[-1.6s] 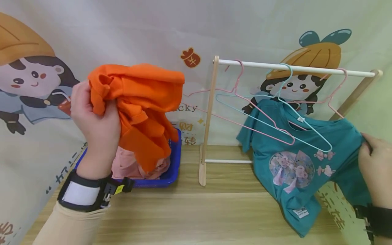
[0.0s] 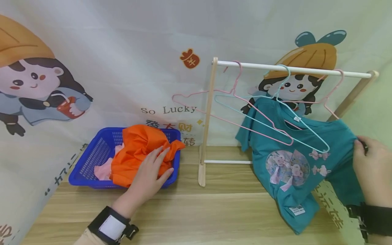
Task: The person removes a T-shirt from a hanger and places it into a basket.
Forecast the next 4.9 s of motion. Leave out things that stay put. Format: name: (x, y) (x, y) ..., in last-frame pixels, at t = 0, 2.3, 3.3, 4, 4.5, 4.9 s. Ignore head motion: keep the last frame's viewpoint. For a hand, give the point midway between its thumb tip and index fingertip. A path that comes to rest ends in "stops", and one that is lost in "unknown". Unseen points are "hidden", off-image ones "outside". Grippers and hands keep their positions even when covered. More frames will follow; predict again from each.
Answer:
teal printed T-shirt: (295, 160) (294, 196) (213, 206) (206, 199) (216, 197) (214, 206)
pink wire hanger: (319, 116) (288, 183) (193, 183) (186, 174) (189, 171) (195, 177)
left hand: (169, 156) (189, 173) (189, 177) (176, 167) (172, 165) (176, 165)
right hand: (343, 137) (325, 195) (232, 180) (256, 176) (275, 172) (264, 178)

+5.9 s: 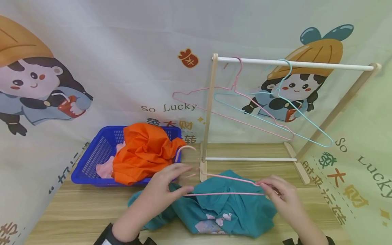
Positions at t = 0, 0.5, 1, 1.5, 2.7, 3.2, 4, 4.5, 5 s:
pink wire hanger: (207, 183) (216, 180) (233, 173) (259, 153) hidden hidden (319, 113) stops
left hand: (189, 175) (169, 179) (159, 172) (171, 174) (202, 207) stops
right hand: (250, 181) (260, 180) (280, 179) (299, 175) unknown

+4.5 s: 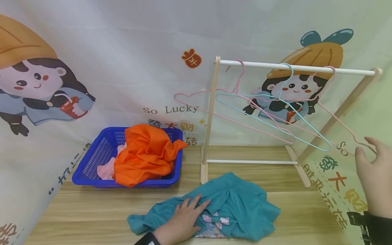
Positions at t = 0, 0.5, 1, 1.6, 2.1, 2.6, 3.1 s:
teal printed T-shirt: (217, 209) (217, 209) (217, 210) (218, 209) (181, 188) (148, 143) (124, 137)
left hand: (202, 208) (202, 209) (201, 211) (193, 193) (166, 158) (115, 114) (100, 108)
right hand: (347, 141) (308, 155) (254, 170) (242, 183) (239, 185) (244, 184) (247, 185)

